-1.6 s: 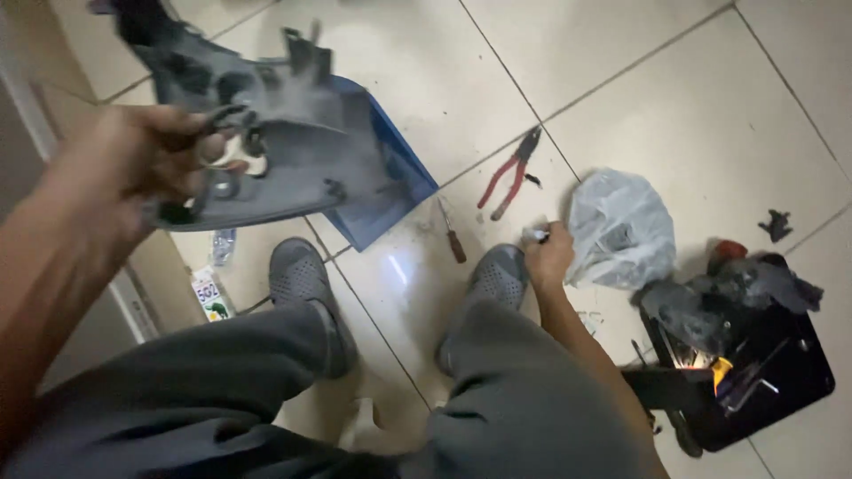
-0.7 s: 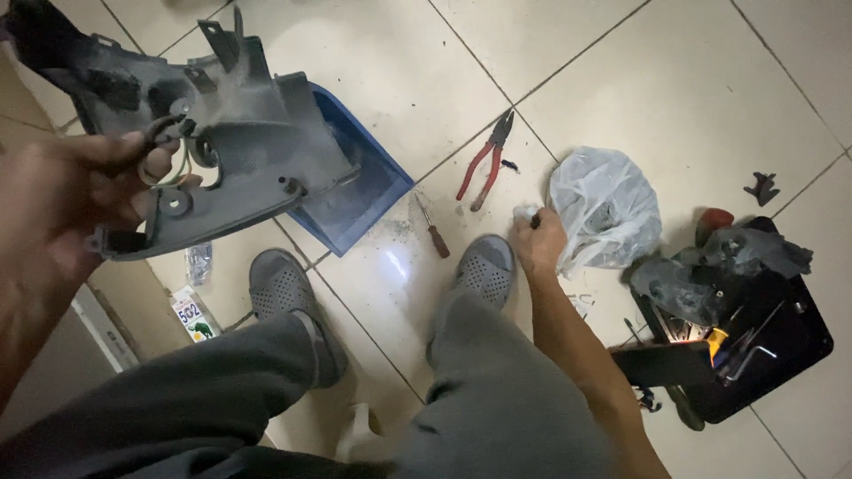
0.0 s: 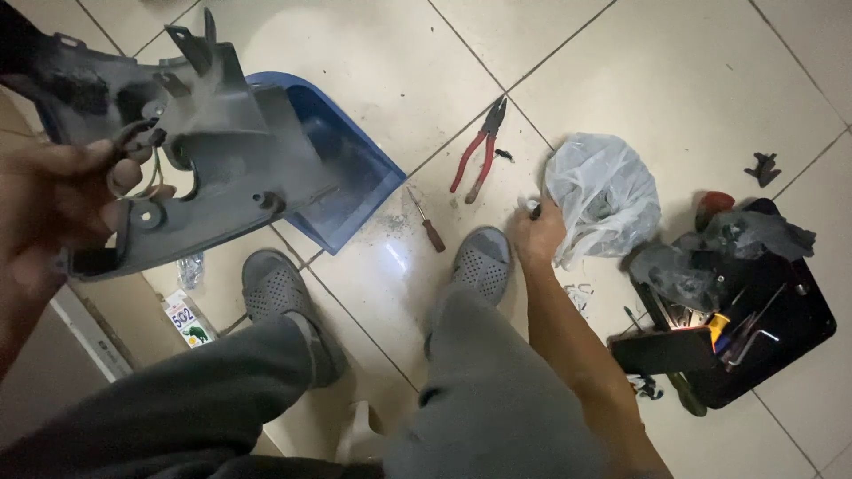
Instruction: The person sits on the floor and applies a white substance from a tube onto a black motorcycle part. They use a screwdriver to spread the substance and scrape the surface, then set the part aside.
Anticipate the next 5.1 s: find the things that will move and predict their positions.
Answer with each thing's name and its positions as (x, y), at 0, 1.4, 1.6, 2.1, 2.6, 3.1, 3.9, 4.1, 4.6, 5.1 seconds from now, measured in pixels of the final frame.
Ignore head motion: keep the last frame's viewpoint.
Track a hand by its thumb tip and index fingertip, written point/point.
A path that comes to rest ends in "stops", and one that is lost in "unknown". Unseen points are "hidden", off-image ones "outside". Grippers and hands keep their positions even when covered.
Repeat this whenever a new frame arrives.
black plastic motorcycle fairing: (186, 126) (259, 9) (246, 32) outside outside outside outside (246, 16) (248, 16) (261, 1)
brown-handled screwdriver: (427, 224) (427, 224) (427, 224) (427, 224) (427, 224) (427, 224) (427, 224) (427, 224) (438, 213) (588, 252)
left hand: (106, 149)/(130, 149) (94, 142)/(130, 77) (142, 174)/(174, 175) (148, 185)/(209, 131) (157, 161)/(211, 101) (198, 169)/(220, 121) (223, 166)/(242, 124) (235, 171)/(252, 132) (225, 170)/(242, 137) (223, 170)/(247, 127)
right hand: (523, 207)/(537, 199) (352, 13)/outside (340, 24)/outside outside outside (517, 232)/(515, 223) (543, 225)/(541, 228) (461, 249)/(470, 253) (442, 227)/(448, 232) (586, 258)/(581, 268)

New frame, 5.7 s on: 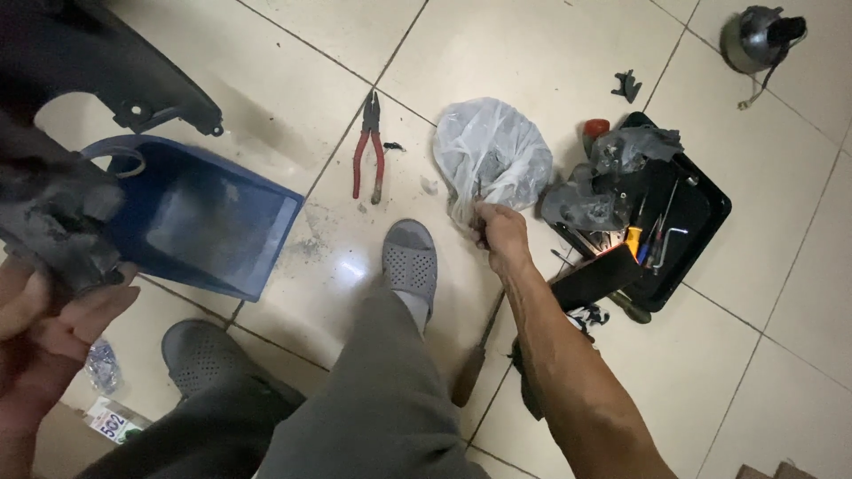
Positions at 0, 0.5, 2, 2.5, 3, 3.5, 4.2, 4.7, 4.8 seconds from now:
black plastic motorcycle fairing: (33, 87) (26, 75) outside outside outside outside outside stops
brown-handled screwdriver: (479, 217) (495, 207) (478, 190) (259, 215) (138, 234) (141, 228) (155, 217) (153, 209) (149, 209)
left hand: (59, 276)/(75, 220) (63, 268)/(89, 215) (68, 273)/(76, 223) (65, 262)/(81, 205) (52, 274)/(65, 215) (71, 266)/(87, 213) (38, 275)/(60, 210) stops
right hand: (477, 205)/(482, 219) (495, 214)/(494, 226) (481, 206)/(474, 207) (286, 248)/(283, 253) (136, 258)/(158, 254) (152, 258)/(166, 243) (169, 237)/(160, 214) (167, 228)/(159, 218) (164, 225)/(153, 216)

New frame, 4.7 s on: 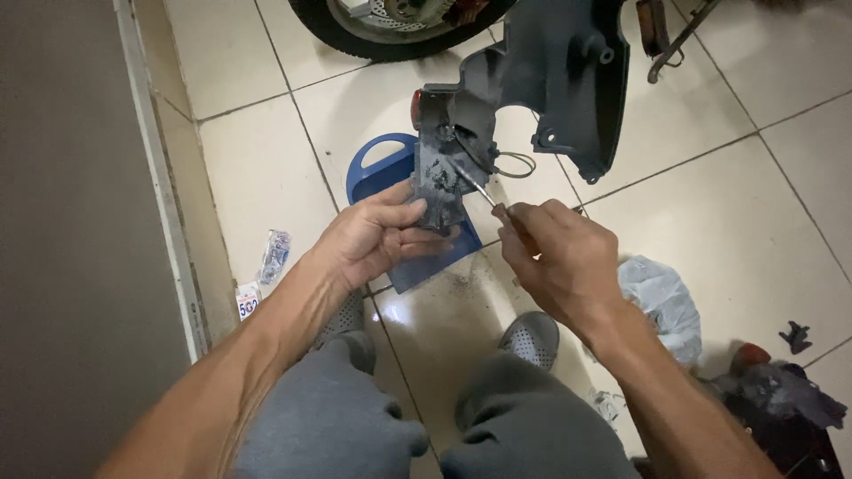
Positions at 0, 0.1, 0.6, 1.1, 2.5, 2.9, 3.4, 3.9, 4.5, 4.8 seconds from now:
black plastic motorcycle fairing: (495, 82) (496, 83) (493, 82) (493, 83) (495, 88) (500, 89) (503, 93) (501, 94) (474, 99) (442, 100)
brown-handled screwdriver: (498, 210) (499, 209) (496, 211) (493, 207) (499, 205) (502, 198) (503, 201) (505, 208) (513, 253) (485, 279)
left hand: (428, 208)/(435, 175) (428, 207)/(435, 175) (426, 207)/(430, 176) (425, 208)/(433, 176) (428, 209)/(439, 176) (427, 213)/(440, 179) (428, 215)/(440, 180) (427, 215)/(438, 180) (411, 209)/(422, 177) (391, 208)/(400, 179)
right hand: (505, 227)/(507, 218) (507, 225)/(510, 217) (509, 220)/(508, 215) (502, 215)/(506, 209) (516, 217)/(519, 211) (511, 212)/(516, 197) (525, 214)/(518, 207) (525, 222)/(519, 211) (530, 263)/(524, 251) (492, 275)/(495, 273)

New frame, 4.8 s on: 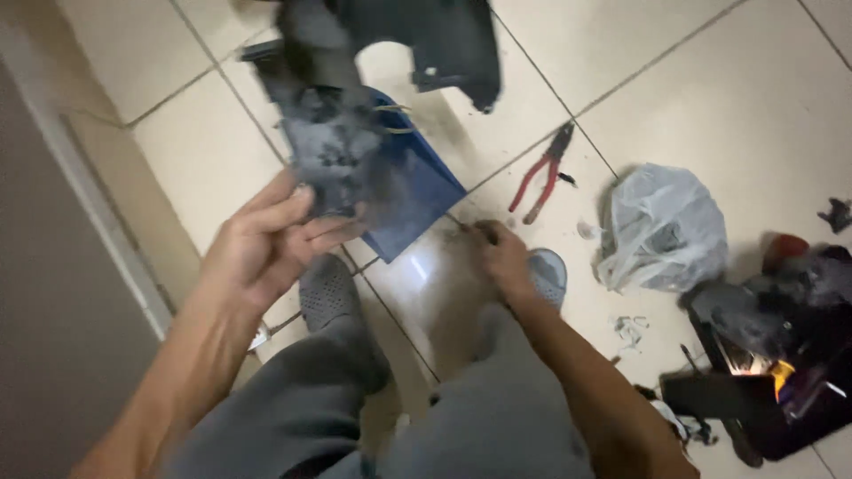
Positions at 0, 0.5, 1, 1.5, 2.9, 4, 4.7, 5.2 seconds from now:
black plastic motorcycle fairing: (339, 37) (355, 43) (356, 41) (399, 5) (395, 5) (381, 18) stops
small white glue bottle: (587, 230) (587, 230) (589, 234) (613, 218) (415, 141) (405, 143) (395, 137) (396, 134)
left hand: (313, 194)/(324, 152) (321, 189)/(337, 153) (325, 203)/(340, 155) (349, 186)/(351, 144) (350, 198)/(356, 148) (341, 202)/(354, 147) stops
right hand: (477, 226)/(482, 221) (523, 250)/(522, 260) (573, 232)/(596, 234) (584, 205)/(599, 218) (438, 152)/(426, 138) (424, 141)/(418, 136) (414, 138)/(411, 131) (414, 134)/(409, 129)

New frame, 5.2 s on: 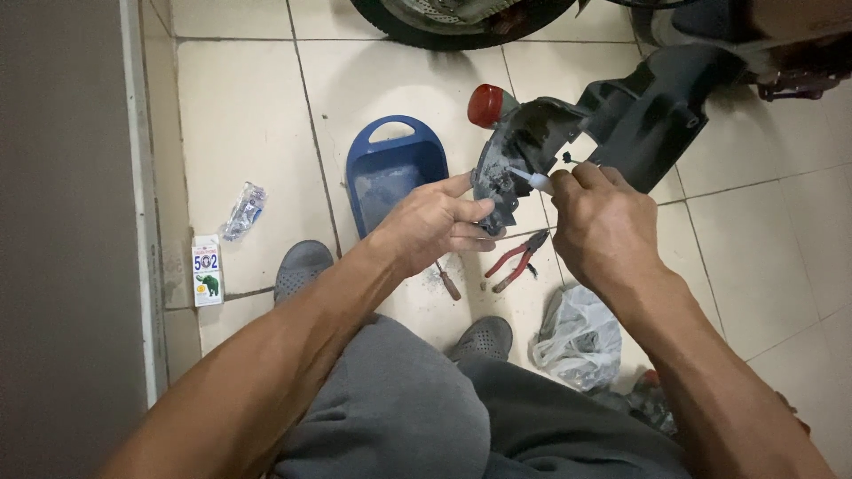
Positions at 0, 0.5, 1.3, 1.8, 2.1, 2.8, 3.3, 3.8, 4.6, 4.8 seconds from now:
black plastic motorcycle fairing: (588, 113) (588, 113) (588, 112) (585, 112) (586, 112) (589, 116) (591, 116) (593, 117) (585, 97) (572, 94)

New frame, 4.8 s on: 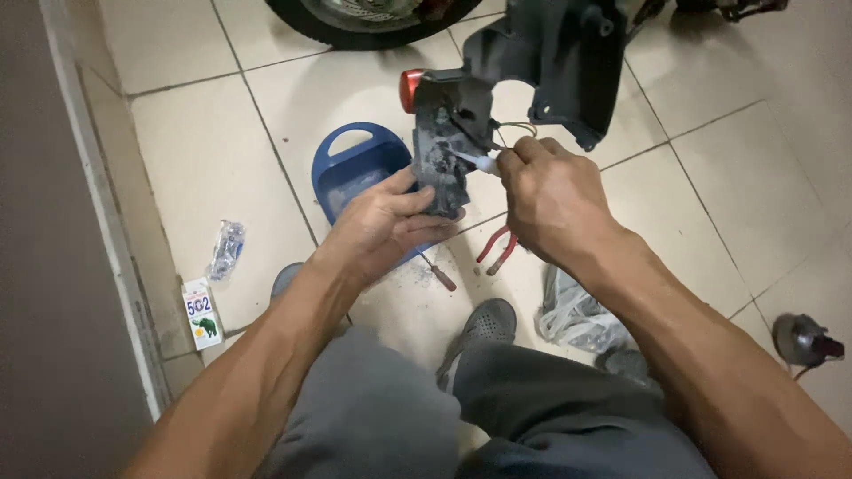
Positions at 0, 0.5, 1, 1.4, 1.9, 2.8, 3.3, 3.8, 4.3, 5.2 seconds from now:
black plastic motorcycle fairing: (493, 64) (481, 67) (471, 88) (466, 102) (448, 110) (448, 124) (445, 125) (428, 125) (421, 129) (420, 133)
small white glue bottle: (486, 164) (489, 162) (508, 180) (542, 213) (536, 285) (532, 287) (515, 275) (535, 258) (537, 257) (530, 251)
left hand: (441, 192)/(435, 162) (434, 196)/(432, 163) (429, 192)/(431, 176) (425, 189)/(426, 186) (406, 192)/(416, 189) (407, 201)/(412, 199) (403, 200)/(409, 199) (387, 202)/(393, 205) (381, 204)/(388, 202) (380, 209)/(387, 203)
right hand: (508, 166)/(507, 171) (517, 172)/(510, 171) (516, 201)/(511, 183) (531, 232)/(538, 212) (525, 292)/(532, 292) (526, 287)/(536, 277) (530, 280)/(534, 270) (528, 256)/(528, 254) (527, 250)/(535, 245) (523, 249)/(534, 240)

